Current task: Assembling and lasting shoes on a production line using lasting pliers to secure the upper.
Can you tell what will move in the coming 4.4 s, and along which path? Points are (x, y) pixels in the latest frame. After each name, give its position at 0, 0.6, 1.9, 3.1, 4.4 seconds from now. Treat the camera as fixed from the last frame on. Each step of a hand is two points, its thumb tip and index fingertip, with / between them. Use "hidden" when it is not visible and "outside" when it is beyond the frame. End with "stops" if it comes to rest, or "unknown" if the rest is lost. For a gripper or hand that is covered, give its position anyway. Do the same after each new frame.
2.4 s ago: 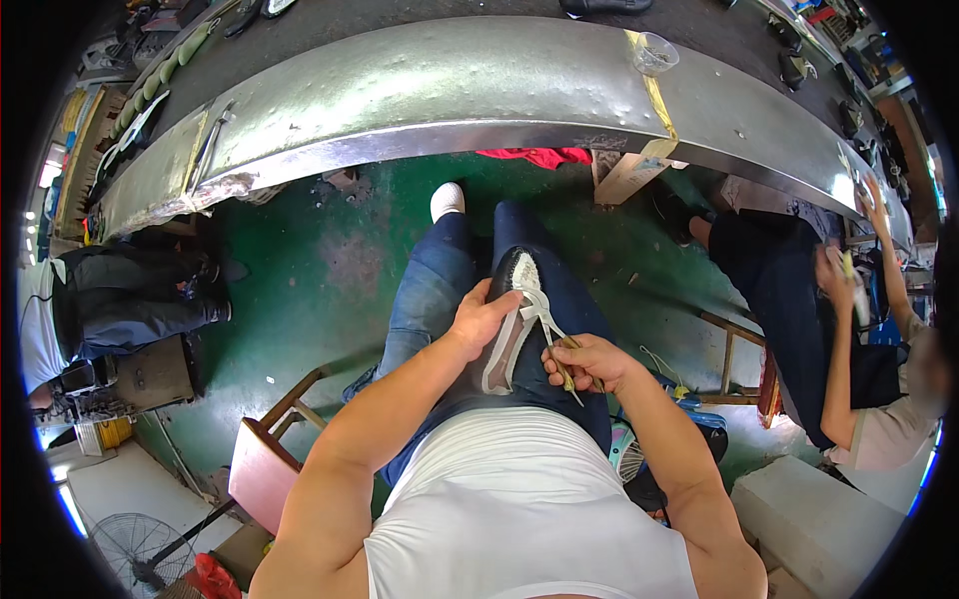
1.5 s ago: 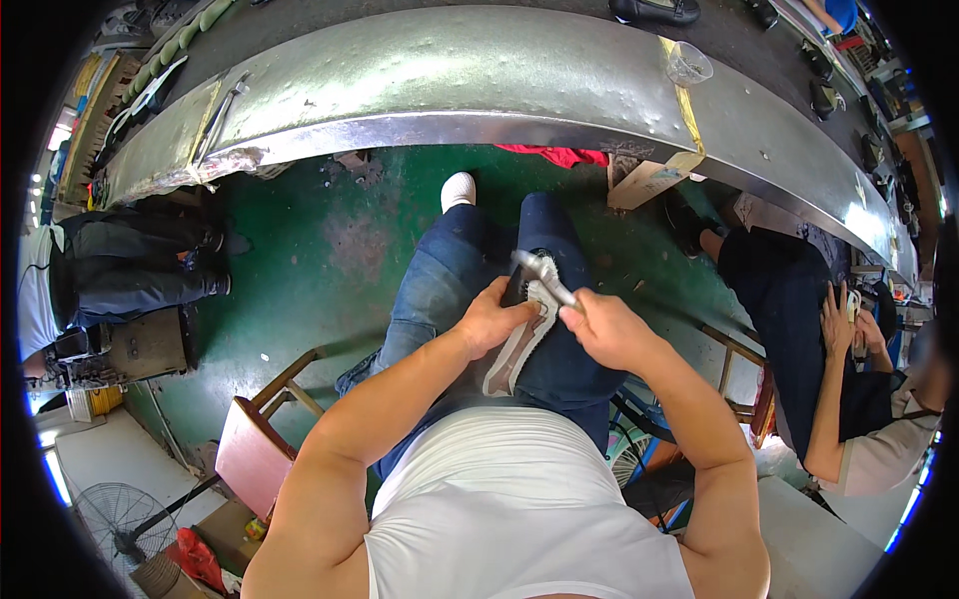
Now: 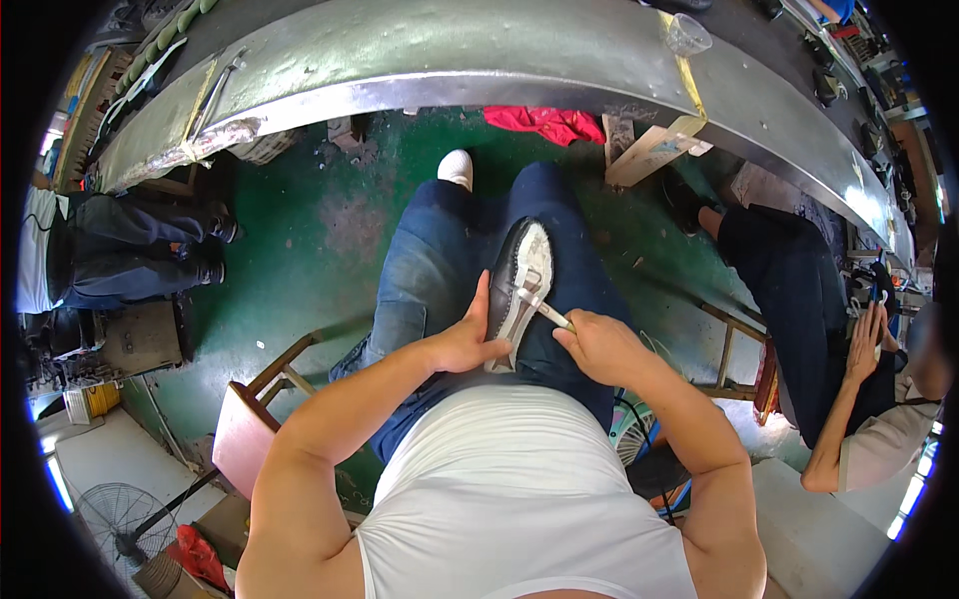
metal lasting pliers: (545, 310) (583, 265) (505, 1) (537, 12) (596, 236)
black loafer on a last: (518, 297) (502, 289) outside stops
black loafer on a last: hidden outside outside outside (452, 232)
black loafer on a last: hidden outside outside outside (295, 38)
left hand: (511, 344)/(482, 271) (516, 260)/(503, 254) outside outside (447, 173)/(438, 141)
right hand: (557, 337)/(573, 335) (596, 299)/(599, 295) (527, 16)/outside (563, 27)/(567, 0) (592, 277)/(587, 265)

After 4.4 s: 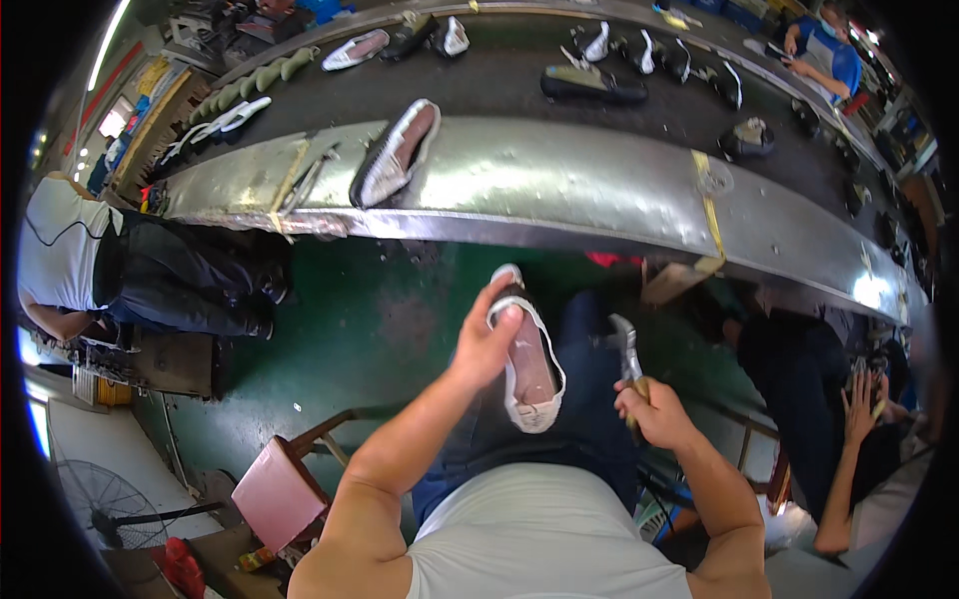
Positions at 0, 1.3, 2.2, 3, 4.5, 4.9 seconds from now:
metal lasting pliers: (629, 359) (579, 403) (618, 372) (592, 357) (578, 421) (578, 421)
black loafer on a last: (526, 356) (542, 400) (564, 434) (553, 407) (565, 401) (553, 388)
left hand: (520, 307)/(512, 276) (537, 356)/(530, 325) (558, 459)/(557, 397) (556, 437)/(539, 374) (535, 397)/(541, 391) (524, 387)/(523, 377)
right hand: (623, 392)/(620, 383) (596, 431)/(593, 410) (589, 417)/(588, 389) (576, 385)/(576, 373) (604, 441)/(612, 431) (596, 444)/(597, 426)

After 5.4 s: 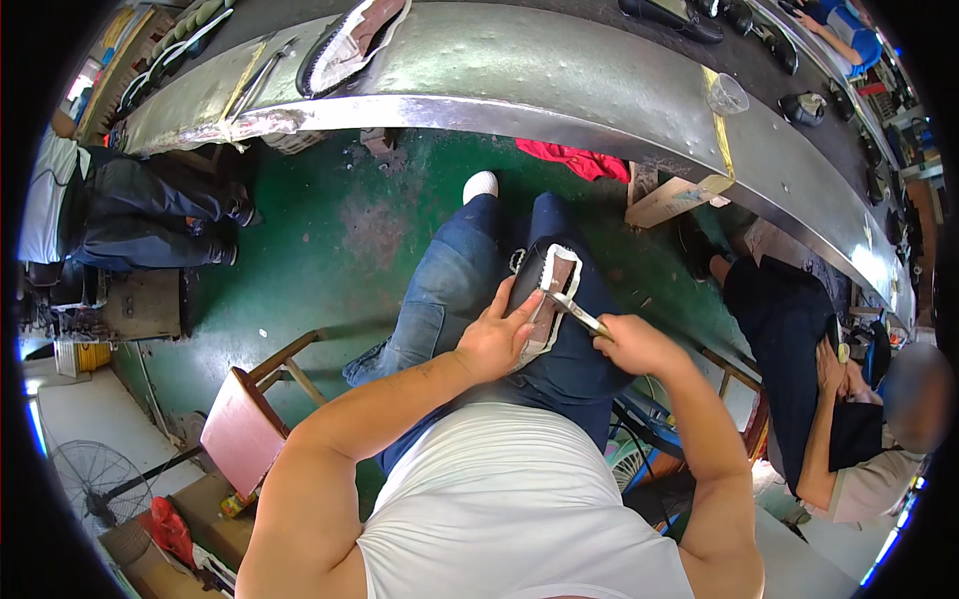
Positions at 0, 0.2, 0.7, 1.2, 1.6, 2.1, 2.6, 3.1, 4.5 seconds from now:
metal lasting pliers: (578, 313) (582, 269) (554, 330) (553, 344) (611, 340) (576, 349) (575, 316) (546, 320) (583, 300)
black loafer on a last: (541, 299) (538, 300) (534, 315) (538, 312) (510, 292) (531, 311) (539, 313) (525, 309) (531, 321)
left hand: (525, 326)/(535, 290) (530, 324)/(539, 287) (516, 348)/(498, 305) (519, 362)/(506, 296) (515, 299)/(501, 230) (514, 309)/(516, 295) (519, 287)/(524, 283) (509, 278)/(518, 269) (546, 295)/(541, 288)
right hand: (594, 345)/(604, 342) (584, 304)/(595, 307) (563, 347)/(577, 356) (564, 364)/(577, 370) (607, 354)/(597, 360) (584, 387)/(584, 374) (588, 345)/(595, 347) (549, 347)/(559, 342) (583, 316)/(591, 335)

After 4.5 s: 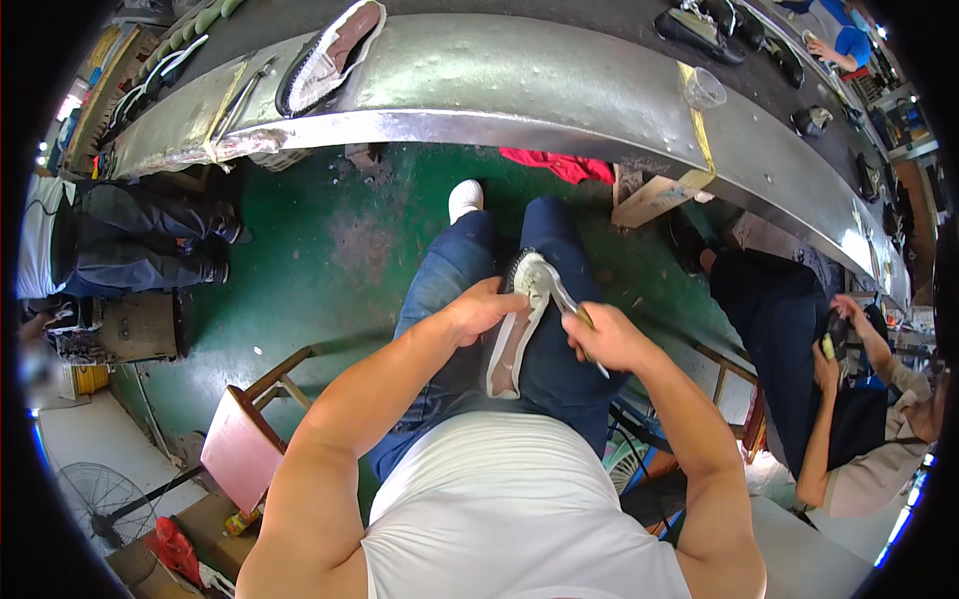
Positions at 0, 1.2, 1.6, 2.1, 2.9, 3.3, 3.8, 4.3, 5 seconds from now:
metal lasting pliers: (566, 301) (557, 365) (546, 335) (589, 354) (613, 390) stops
black loafer on a last: (517, 325) (533, 325) (528, 328) (494, 339) (521, 318) (504, 299) (505, 322) (495, 321) (613, 17)
left hand: (530, 298)/(526, 291) (518, 351)/(493, 300) (514, 353)/(489, 300) (489, 350)/(490, 291) (488, 278)/(518, 265) (490, 259)/(500, 258) (447, 233)/(494, 239) (451, 243)/(471, 230) (339, 122)/(282, 103)
right hand: (567, 317)/(577, 335) (572, 382)/(581, 398) (556, 355)/(567, 354) (586, 373)/(591, 383) (507, 393)/(543, 304) (520, 382)/(555, 304) (586, 358)/(536, 328) (603, 315)/(546, 311) (645, 44)/(628, 53)

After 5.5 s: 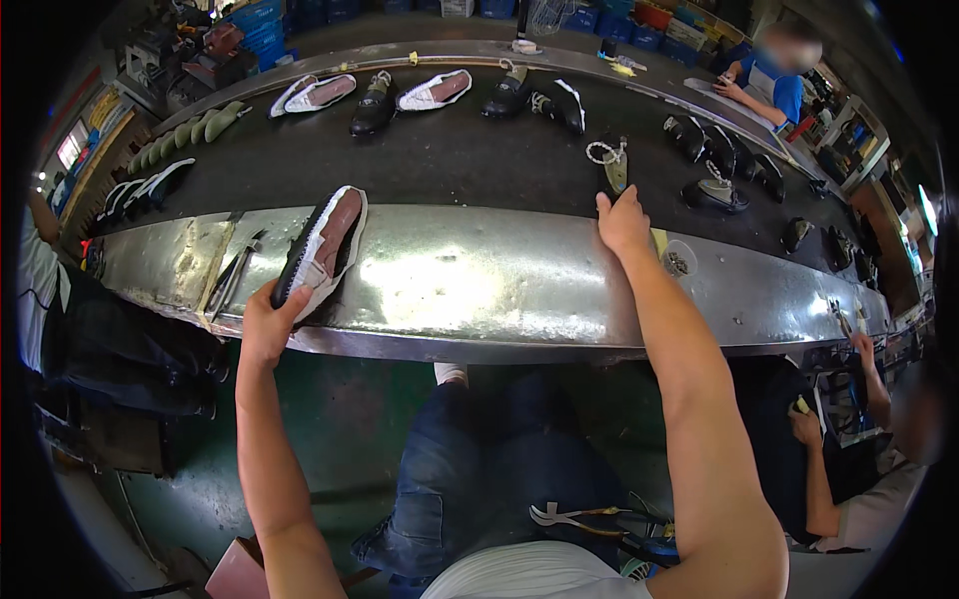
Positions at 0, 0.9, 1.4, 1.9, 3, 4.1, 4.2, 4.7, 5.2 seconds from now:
metal lasting pliers: (566, 518) (583, 517) (540, 500) (523, 476) (536, 477) (517, 455) (530, 438) (566, 499) (553, 500)
black loafer on a last: (614, 172) (713, 328) stops
black loafer on a last: (321, 255) (519, 495) (492, 505) (481, 506) (519, 545) (514, 521) (511, 513) (525, 499) (526, 497)
left hand: (300, 288)/(295, 288) (534, 479)/(512, 445) (488, 465)/(489, 434) (472, 467)/(472, 436) (509, 555)/(512, 518) (523, 545)/(504, 486) (507, 522)/(473, 459) (514, 497)/(503, 480) (506, 491)/(499, 497)
right hand: (599, 199)/(628, 193) (596, 541)/(594, 524) (548, 538)/(542, 526) (518, 507)/(525, 510) (529, 515)/(519, 499) (518, 489)/(518, 478) (530, 477)/(534, 465) (571, 532)/(567, 523) (562, 528)/(564, 522)

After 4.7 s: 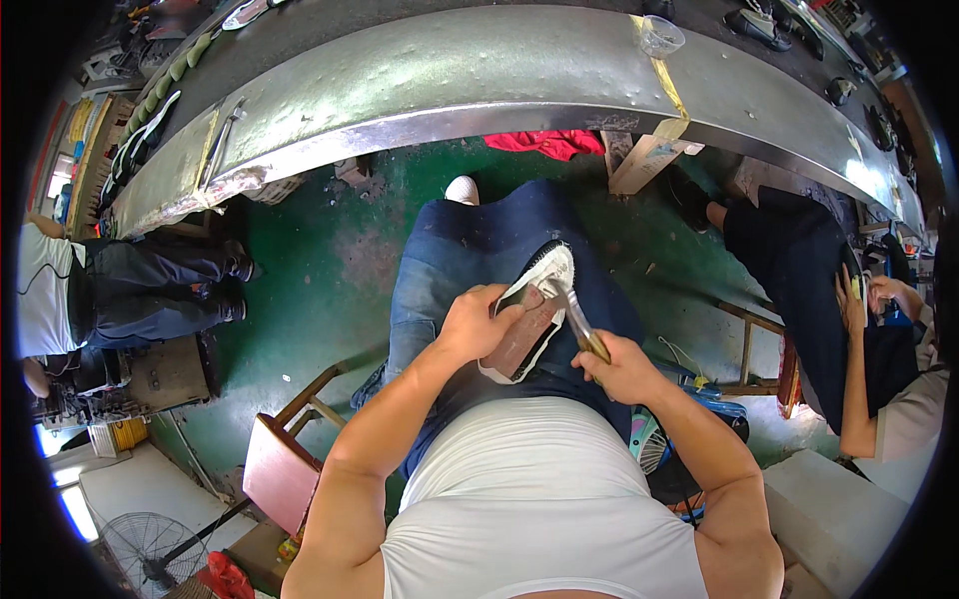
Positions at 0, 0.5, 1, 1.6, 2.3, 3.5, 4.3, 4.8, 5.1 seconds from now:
metal lasting pliers: (578, 319) (563, 319) (549, 289) (549, 311) (548, 270) (577, 314) (553, 317) (588, 321) (609, 315)
left hand: (516, 312)/(506, 294) (505, 301)/(500, 311) (497, 270)/(520, 271) (517, 277)/(520, 264) (536, 290)/(523, 281) (531, 326)/(502, 273) (526, 363)/(484, 297) (520, 265)/(514, 267) (426, 267)/(495, 261)
right hand: (582, 357)/(579, 348) (571, 350)/(574, 344) (571, 314)/(585, 312) (548, 340)/(548, 352) (568, 285)/(585, 302) (596, 328)/(605, 349) (563, 340)/(578, 345) (597, 335)/(588, 350) (620, 319)/(600, 336)

